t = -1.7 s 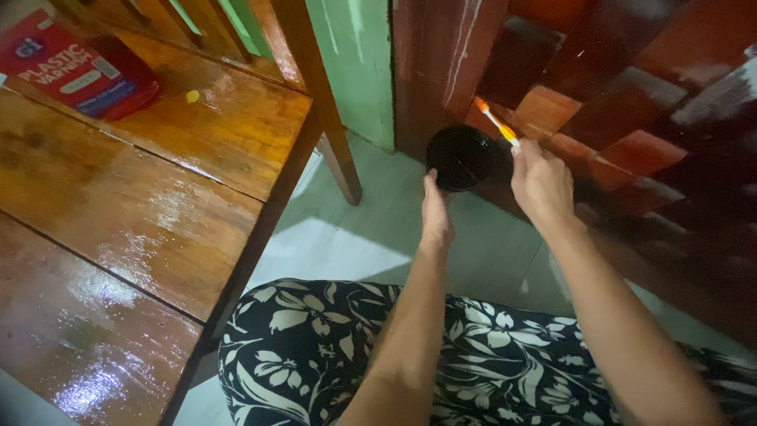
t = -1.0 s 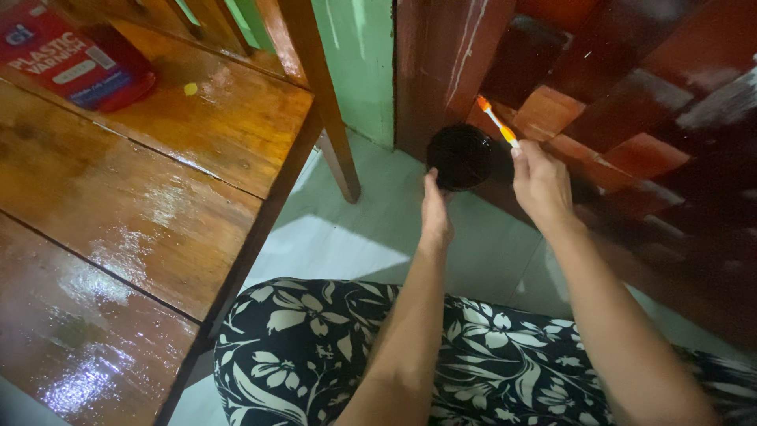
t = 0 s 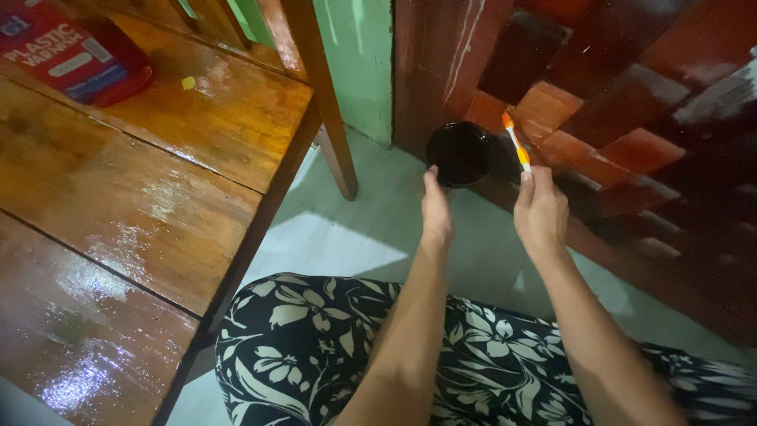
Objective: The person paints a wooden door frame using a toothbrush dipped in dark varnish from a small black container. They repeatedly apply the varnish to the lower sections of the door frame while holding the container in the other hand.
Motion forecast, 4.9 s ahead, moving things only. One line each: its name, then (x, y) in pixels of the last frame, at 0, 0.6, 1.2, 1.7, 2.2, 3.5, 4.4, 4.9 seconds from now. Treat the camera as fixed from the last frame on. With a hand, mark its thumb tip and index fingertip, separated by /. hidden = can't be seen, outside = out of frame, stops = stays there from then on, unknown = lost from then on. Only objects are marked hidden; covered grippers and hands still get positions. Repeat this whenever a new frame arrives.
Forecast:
small round black container: (459, 154) (460, 155) (459, 156) (456, 157) (456, 157) (447, 159) stops
orange and white toothbrush: (519, 148) (505, 141) (504, 145) (497, 149) (492, 147) (501, 144) (496, 138) (492, 144)
left hand: (428, 170)/(436, 167) (431, 170)/(442, 168) (429, 172)/(439, 169) (428, 172)/(441, 171) (429, 172)/(437, 170) (419, 171)/(425, 167) (415, 172)/(420, 168) (419, 176)/(416, 174)
right hand: (526, 173)/(528, 172) (505, 165)/(510, 167) (500, 172)/(505, 175) (490, 173)/(493, 178) (485, 173)/(485, 180) (514, 162)/(521, 163) (511, 156)/(521, 165) (505, 160)/(515, 171)

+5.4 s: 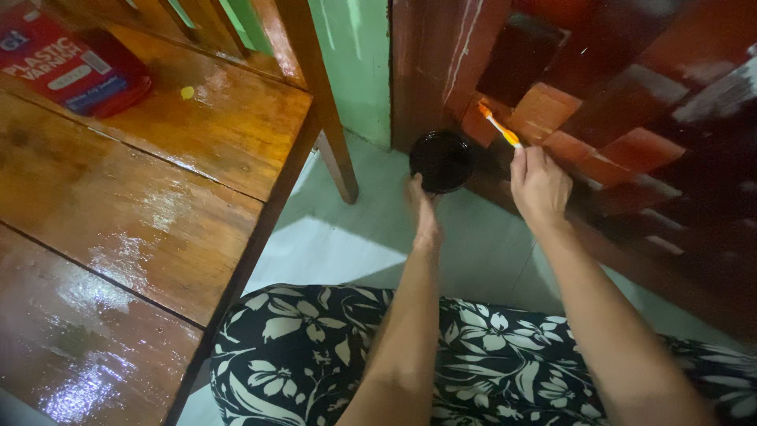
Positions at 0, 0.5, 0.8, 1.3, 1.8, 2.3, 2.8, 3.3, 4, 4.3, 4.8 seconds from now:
orange and white toothbrush: (505, 131) (504, 149) (509, 139) (514, 149) (511, 157) (508, 158) (510, 158) (504, 155) stops
right hand: (518, 151)/(527, 161) (517, 166)/(526, 175) (523, 159)/(532, 170) (526, 169)/(532, 175) (521, 179)/(527, 185) (516, 179)/(520, 186) (522, 177)/(529, 184) (518, 173)/(527, 181) (515, 166)/(524, 169) stops

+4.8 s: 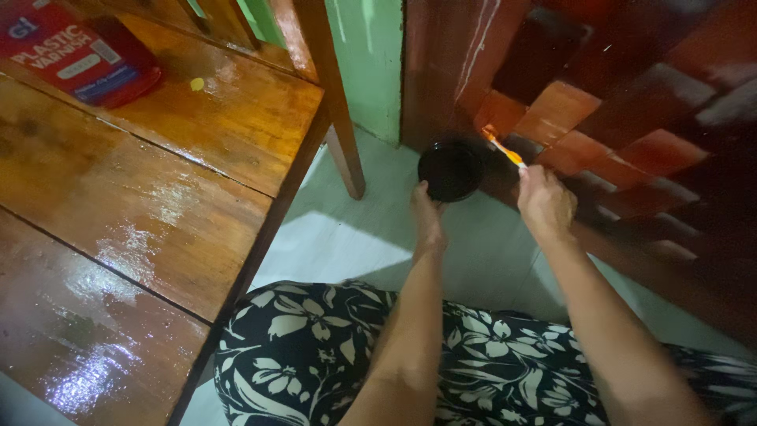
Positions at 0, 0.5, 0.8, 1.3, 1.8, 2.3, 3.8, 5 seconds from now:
small round black container: (450, 172) (451, 175) (473, 166) (477, 169) (462, 180) (447, 177) (449, 184) (451, 182)
orange and white toothbrush: (509, 153) (504, 153) (534, 160) (517, 201) (488, 210) (505, 154) (492, 153) (507, 162)
left hand: (425, 184)/(426, 178) (424, 184)/(431, 179) (440, 183)/(443, 178) (440, 182)/(454, 176) (433, 191)/(435, 185) (420, 188)/(426, 182) (422, 193)/(425, 196) (423, 194)/(429, 191)
right hand: (523, 171)/(531, 176) (519, 170)/(527, 172) (544, 179)/(546, 175) (541, 212)/(539, 211) (510, 220)/(510, 221) (524, 174)/(526, 166) (505, 170)/(512, 166) (524, 179)/(529, 173)

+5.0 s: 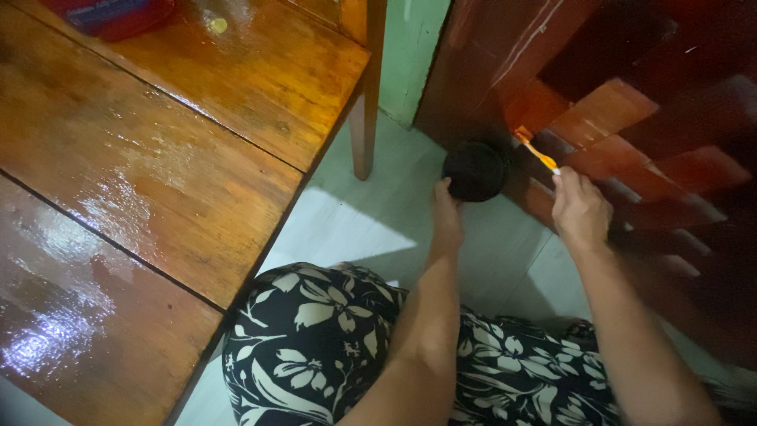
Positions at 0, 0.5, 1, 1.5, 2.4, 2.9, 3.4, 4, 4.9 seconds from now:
small round black container: (474, 170) (474, 171) (475, 170) (477, 173) (475, 174) (469, 171) (493, 187) (521, 201) (470, 190)
orange and white toothbrush: (542, 156) (553, 154) (549, 157) (544, 158) (542, 157) (553, 158) (606, 172) (675, 177) (694, 189)
left hand: (444, 180)/(447, 177) (445, 180)/(449, 176) (446, 178)/(453, 174) (447, 179)/(449, 175) (446, 181)/(448, 178) (438, 184)/(441, 177) (455, 189)/(466, 186) (485, 204)/(482, 191) (433, 196)/(439, 185)
right hand: (558, 177)/(564, 171) (565, 175)/(574, 172) (563, 178)/(570, 173) (558, 179)/(567, 176) (555, 178)/(565, 174) (567, 182)/(573, 178) (628, 197)/(631, 197) (691, 207)/(688, 203) (709, 219)/(702, 216)

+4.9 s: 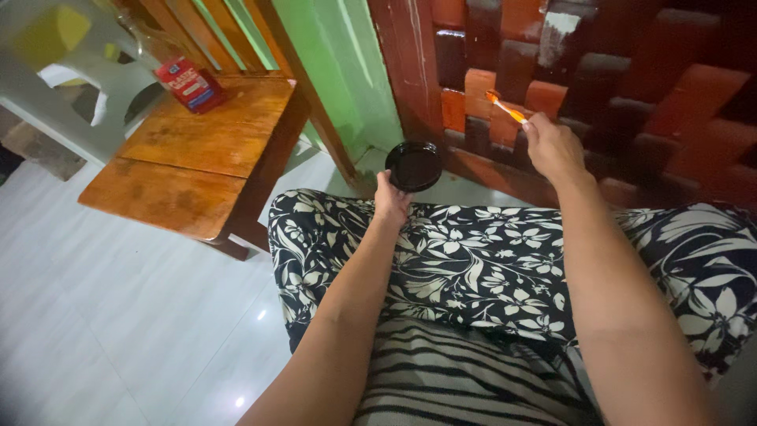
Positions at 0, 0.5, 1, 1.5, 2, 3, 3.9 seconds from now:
small round black container: (414, 167) (419, 174) (428, 184) (430, 183) (430, 183) (438, 179) (439, 179)
orange and white toothbrush: (512, 111) (504, 129) (482, 164) (474, 140) (478, 149) (469, 150) (480, 154)
left hand: (385, 172)/(396, 170) (393, 180)/(406, 178) (404, 195)/(416, 191) (410, 194)/(418, 194) (409, 192)/(418, 192) (416, 189)/(422, 191) (418, 188)/(426, 187)
right hand: (527, 124)/(532, 126) (519, 140)/(525, 143) (497, 173)/(503, 170) (486, 151)/(491, 147) (491, 158)/(497, 158) (483, 160)/(488, 158) (490, 166)/(495, 164)

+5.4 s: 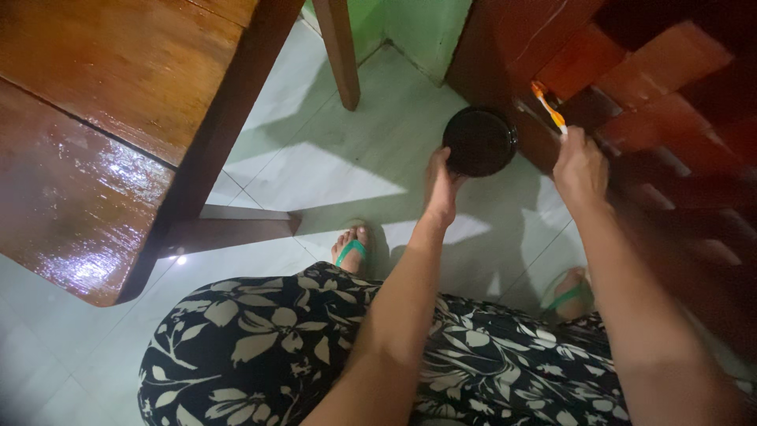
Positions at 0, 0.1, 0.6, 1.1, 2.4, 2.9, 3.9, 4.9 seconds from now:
small round black container: (480, 142) (480, 142) (481, 139) (481, 138) (466, 136) (464, 134) (466, 137) (475, 131)
orange and white toothbrush: (554, 112) (553, 111) (544, 126) (547, 133) (534, 146) (566, 132) (547, 134) (523, 158)
left hand: (445, 150)/(448, 145) (445, 149)/(448, 145) (446, 147)/(452, 142) (446, 146)/(448, 141) (429, 148)/(440, 140) (429, 147)/(435, 141) (432, 147)/(439, 140) (441, 142)/(446, 136)
right hand: (562, 139)/(568, 135) (562, 136)/(567, 132) (550, 153)/(556, 151) (542, 157)/(542, 159) (525, 168)/(521, 168) (575, 158)/(582, 151) (560, 154)/(555, 155) (549, 168)/(540, 177)

